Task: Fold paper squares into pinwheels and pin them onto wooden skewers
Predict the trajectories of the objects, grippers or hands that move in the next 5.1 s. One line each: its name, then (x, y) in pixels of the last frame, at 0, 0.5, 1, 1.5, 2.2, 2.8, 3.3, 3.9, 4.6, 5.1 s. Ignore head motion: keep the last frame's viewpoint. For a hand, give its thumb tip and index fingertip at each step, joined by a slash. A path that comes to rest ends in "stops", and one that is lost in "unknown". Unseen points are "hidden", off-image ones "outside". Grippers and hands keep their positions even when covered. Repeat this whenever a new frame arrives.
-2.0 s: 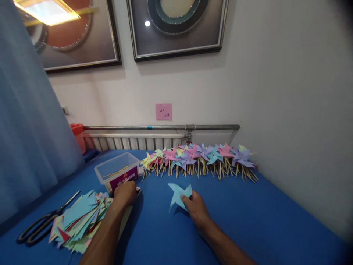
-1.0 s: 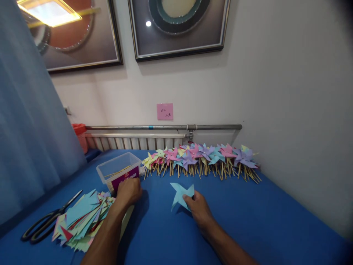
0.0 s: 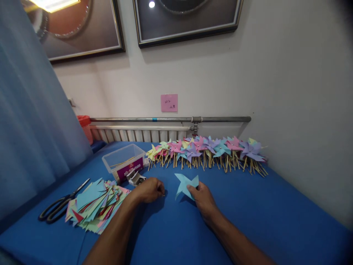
left hand: (159, 195)/(164, 196) (162, 193)/(164, 194) (159, 193)/(163, 194) (159, 191)/(160, 191) (169, 184)/(169, 187) (183, 187)/(183, 191) (182, 185)/(182, 190) (181, 186)/(182, 188) stops

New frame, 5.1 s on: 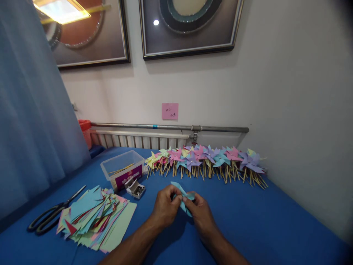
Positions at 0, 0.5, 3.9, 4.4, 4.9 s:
light blue paper pinwheel: (185, 197) (185, 197) (183, 195) (184, 198) (195, 195)
right hand: (182, 195)/(183, 197) (182, 195)/(181, 192) (184, 196)/(183, 191) (184, 196)/(183, 193) (186, 192)/(186, 190)

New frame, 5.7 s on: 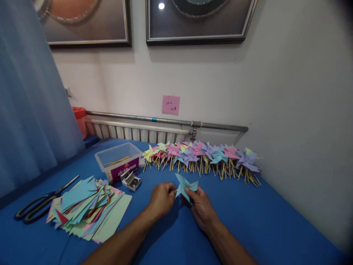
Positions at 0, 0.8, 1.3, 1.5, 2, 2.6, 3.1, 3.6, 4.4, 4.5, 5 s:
light blue paper pinwheel: (185, 187) (184, 188) (184, 188) (184, 188) (184, 189) (184, 189) (190, 185) (183, 175) (186, 176) (187, 176) (189, 175)
wooden skewer: (176, 191) hidden hidden hidden hidden hidden (178, 192) (175, 187) (178, 188) (179, 188) (183, 186)
left hand: (174, 190)/(177, 193) (175, 191)/(179, 195) (174, 192)/(178, 197) (175, 192)/(178, 197) (175, 193)/(179, 198) (175, 193)/(179, 199) (175, 193)/(177, 196) (174, 188)/(172, 192) (176, 191)/(176, 193) (176, 191)/(176, 193) (185, 189)/(179, 194)
right hand: (184, 187)/(185, 185) (183, 187)/(184, 185) (183, 187)/(184, 185) (183, 187)/(184, 185) (183, 188)/(184, 186) (183, 188)/(184, 187) (188, 184)/(189, 182) (193, 179)/(193, 182) (200, 176)/(198, 171) (199, 176)/(197, 172) (181, 188)/(180, 192)

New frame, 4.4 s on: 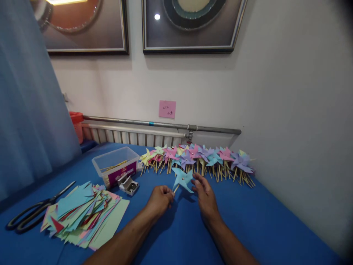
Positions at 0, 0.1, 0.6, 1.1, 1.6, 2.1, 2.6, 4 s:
light blue paper pinwheel: (183, 179) (183, 179) (185, 178) (180, 171) (183, 172) (182, 173) (180, 172) (183, 174)
small metal pin: (183, 179) (184, 179) (185, 178) (180, 171) (183, 172) (182, 174) (179, 172) (183, 175)
left hand: (173, 194)/(173, 196) (173, 194)/(173, 196) (182, 192)/(176, 197) (177, 194)/(174, 197) (176, 195)/(174, 198) (179, 197)/(175, 200) (174, 195)/(173, 197) (175, 200)/(175, 200)
right hand: (196, 178)/(194, 173) (195, 178)/(193, 174) (178, 191)/(177, 195) (190, 184)/(192, 179) (180, 191)/(178, 184) (196, 180)/(195, 173) (180, 190)/(177, 192) (196, 179)/(196, 173)

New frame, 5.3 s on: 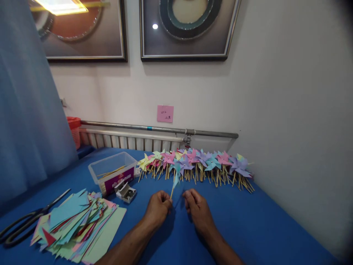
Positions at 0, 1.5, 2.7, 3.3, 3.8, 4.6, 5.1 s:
light blue paper pinwheel: (177, 169) (183, 179) (225, 163) (227, 166) stops
wooden skewer: (172, 191) (179, 194) (229, 176) hidden hidden hidden hidden
left hand: (171, 200)/(169, 202) (176, 207)/(175, 212) (178, 218)/(179, 223) (180, 218)/(181, 223) (175, 219)/(177, 222) unknown
right hand: (185, 190)/(182, 199) (179, 199)/(178, 203) (226, 178)/(223, 179) (195, 189)/(195, 197) (177, 200)/(180, 214) stops

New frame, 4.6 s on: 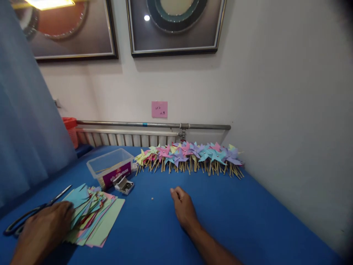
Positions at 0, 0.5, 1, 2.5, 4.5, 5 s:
light blue paper square: hidden hidden (75, 192) (167, 192) (172, 191) (173, 190)
right hand: (171, 187)/(176, 199) (171, 188)/(176, 199) (171, 188)/(175, 199) (168, 186)/(166, 186) (169, 185)/(167, 188) (169, 189)/(169, 187)

